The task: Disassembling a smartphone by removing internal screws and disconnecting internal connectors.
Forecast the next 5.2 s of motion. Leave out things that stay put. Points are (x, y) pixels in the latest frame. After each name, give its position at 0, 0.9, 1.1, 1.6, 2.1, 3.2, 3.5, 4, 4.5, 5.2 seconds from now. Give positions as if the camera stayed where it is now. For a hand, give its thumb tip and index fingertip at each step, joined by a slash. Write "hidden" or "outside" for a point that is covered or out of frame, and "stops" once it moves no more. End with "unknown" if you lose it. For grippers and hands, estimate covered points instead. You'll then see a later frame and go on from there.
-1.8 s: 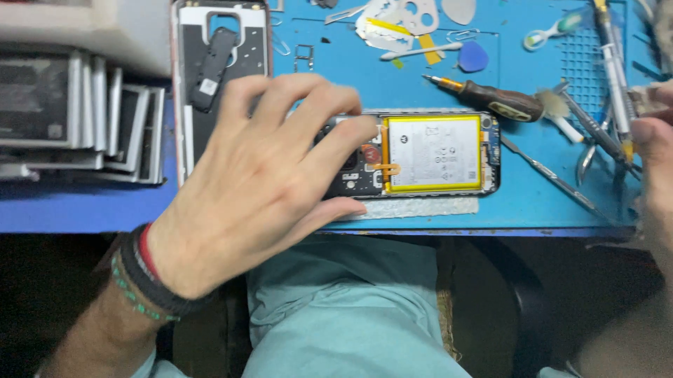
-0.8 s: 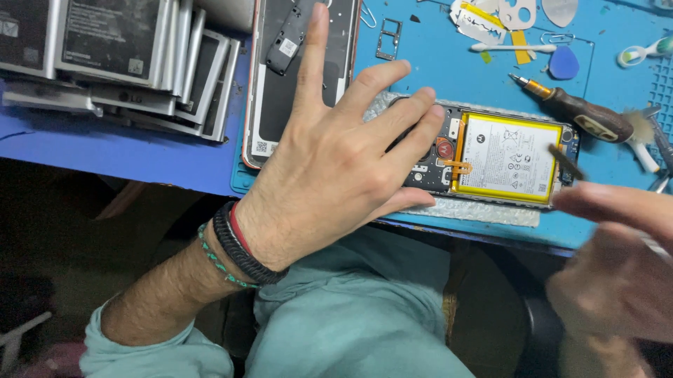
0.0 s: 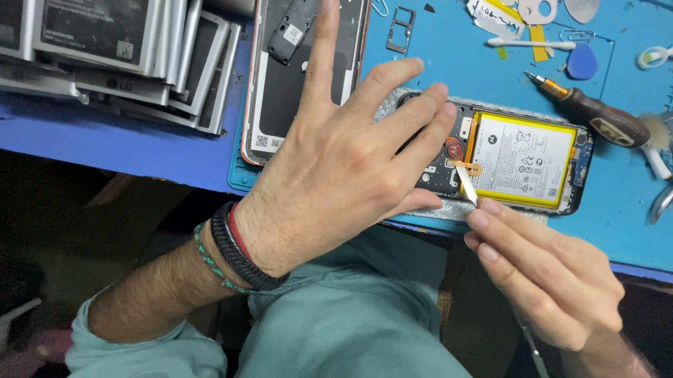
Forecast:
metal double-ended spudger: (507, 289) (511, 291) (509, 286) (461, 277) (468, 283) (458, 278) (452, 275) (438, 267) (425, 266) (498, 284)
left hand: (438, 207)/(443, 102) (436, 204)/(444, 103) (436, 205)/(444, 101) (442, 203)/(446, 103) (444, 200)/(443, 103) (443, 200)/(442, 102) (445, 203)/(439, 104) (428, 193)/(443, 110) (424, 173)/(457, 131) (422, 202)/(451, 127)
right hand: (483, 258)/(485, 245) (488, 254)/(485, 245) (485, 256)/(478, 242) (443, 236)/(450, 236) (446, 242)/(452, 234) (448, 231)/(440, 225) (446, 227)/(437, 223) (431, 233)/(425, 222) (416, 230)/(411, 217) (460, 239)/(461, 225)

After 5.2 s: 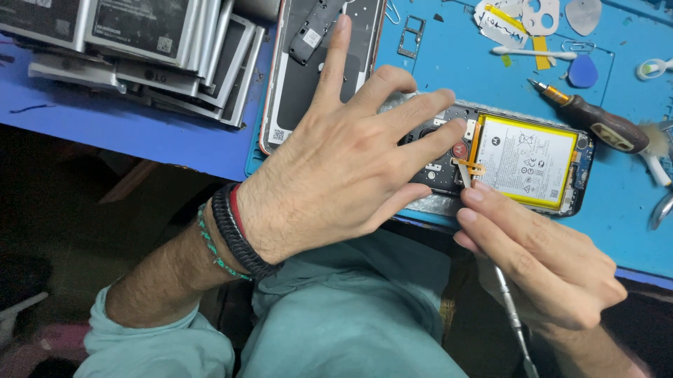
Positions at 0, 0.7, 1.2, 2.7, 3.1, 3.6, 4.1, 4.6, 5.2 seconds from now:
metal double-ended spudger: (498, 273) (455, 268) (436, 260) (493, 269) (493, 258) (470, 259) (455, 259) (466, 261) (442, 252)
left hand: (427, 195)/(456, 121) (423, 188)/(453, 122) (422, 188)/(455, 123) (420, 196)/(460, 52) (413, 192)/(465, 58) (419, 172)/(457, 91) (428, 169)/(465, 96) (425, 203)/(465, 88) (424, 173)/(456, 117)
right hand: (463, 229)/(464, 216) (438, 224)/(441, 212) (427, 218)/(427, 208) (464, 250)/(463, 229) (463, 231)/(467, 210) (451, 217)/(454, 208) (444, 212)/(447, 208) (455, 264)/(461, 247) (429, 240)/(439, 253)

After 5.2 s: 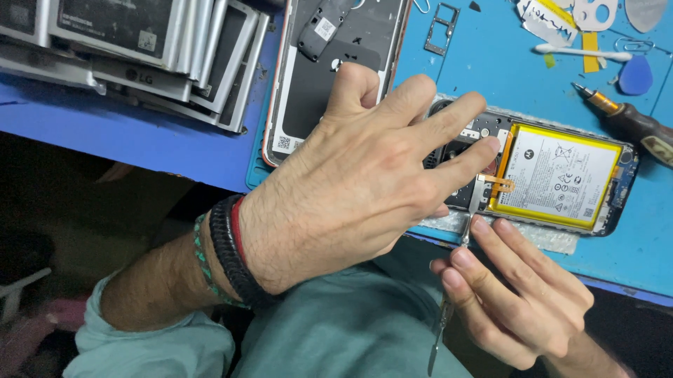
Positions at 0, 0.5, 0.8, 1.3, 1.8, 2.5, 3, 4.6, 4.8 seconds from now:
metal double-ended spudger: (455, 273) (450, 267) (450, 267) (463, 285) (457, 276) (435, 262) (452, 277) (584, 204) (578, 204)
left hand: (442, 190)/(486, 133) (442, 205)/(487, 137) (426, 185)/(478, 142) (430, 182)/(482, 144) (442, 210)/(486, 142) (423, 196)/(478, 139) (448, 211)/(485, 138) (437, 232)/(467, 121) (437, 234)/(464, 125)
right hand: (441, 258)/(453, 276) (449, 260)/(446, 272) (453, 262)/(448, 267) (447, 262)/(462, 274) (446, 251)/(457, 276) (425, 241)/(436, 266) (436, 263)/(457, 273) (605, 216)/(577, 196) (597, 209)/(574, 194)

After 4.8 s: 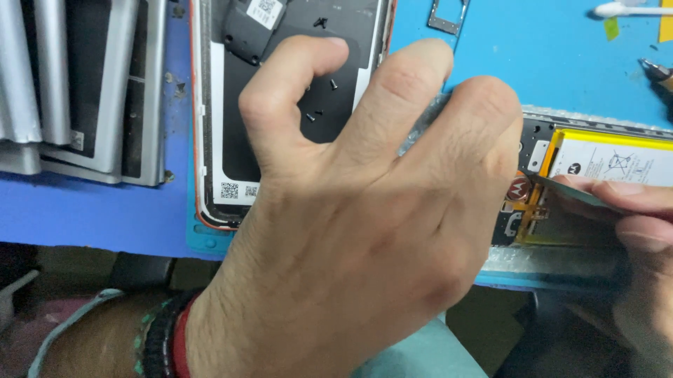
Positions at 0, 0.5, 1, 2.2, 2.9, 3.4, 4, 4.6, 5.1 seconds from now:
metal double-ended spudger: (620, 210) (624, 210) (634, 190) (645, 211) (642, 172) (640, 151) (622, 112) (639, 106) (659, 135)
round red fingerprint sensor with orange flex cable: (517, 189) (517, 189) (517, 189) (517, 189) (517, 189) (517, 189) (519, 204) (537, 230) (527, 215)
left hand: (446, 265)/(494, 152) (462, 250)/(510, 136) (460, 252)/(499, 147) (468, 229)/(500, 133) (464, 206)/(484, 115) (470, 211)/(489, 134) (463, 222)/(474, 158) (464, 251)/(485, 154) (466, 237)/(548, 140)
right hand: (649, 222)/(612, 194) (625, 211)/(593, 189) (621, 191)/(592, 166) outside/(611, 189) unknown

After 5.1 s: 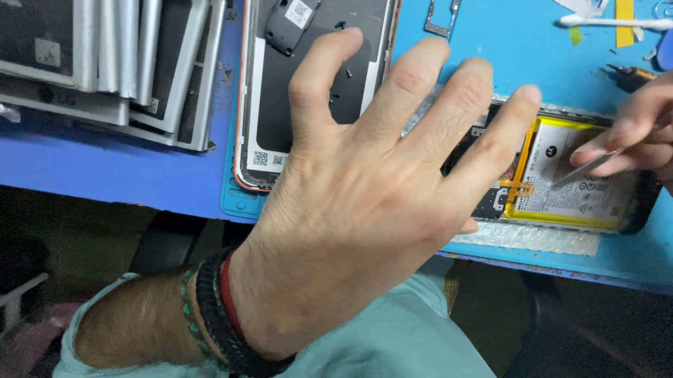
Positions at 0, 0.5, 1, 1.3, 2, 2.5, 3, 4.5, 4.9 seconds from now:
metal double-ended spudger: (644, 133) (620, 146) (628, 160) (622, 103) (607, 202) (596, 273) (570, 296) hidden (654, 194)
round red fingerprint sensor with orange flex cable: (510, 171) (510, 171) (510, 171) (504, 171) (524, 198) (545, 228) (522, 233) (506, 165) (506, 165)
left hand: (461, 202)/(519, 93) (462, 216)/(497, 98) (467, 219)/(503, 107) (465, 216)/(502, 116) (500, 179)/(501, 206) (487, 220)/(508, 231) (436, 202)/(462, 178) (430, 223)/(479, 84) (415, 222)/(445, 97)
right hand: (625, 137)/(622, 131) (645, 117)/(592, 137) (647, 149)/(574, 150) (617, 92)/(624, 70) (615, 205)/(593, 210) (526, 261)/(527, 225) (520, 229)/(582, 319) unknown

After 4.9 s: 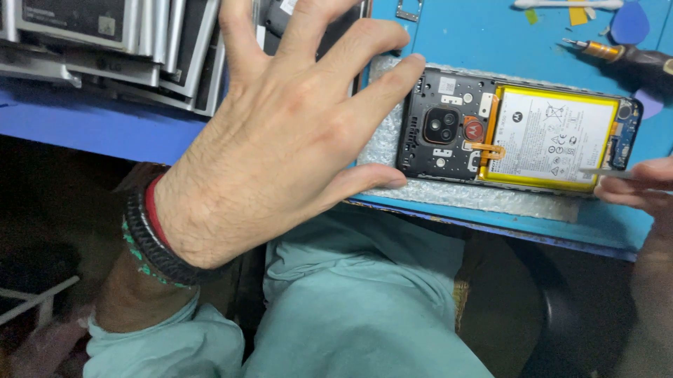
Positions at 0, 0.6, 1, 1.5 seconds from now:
metal double-ended spudger: (647, 178) (581, 208) (564, 210) (552, 206)
left hand: (396, 186)/(403, 63) (414, 190)/(427, 59) (410, 191)/(410, 63) (408, 189)/(410, 64)
right hand: (647, 181)/(640, 170) (572, 195)/(546, 200) (539, 191)/(507, 192) (532, 216)/(527, 212)

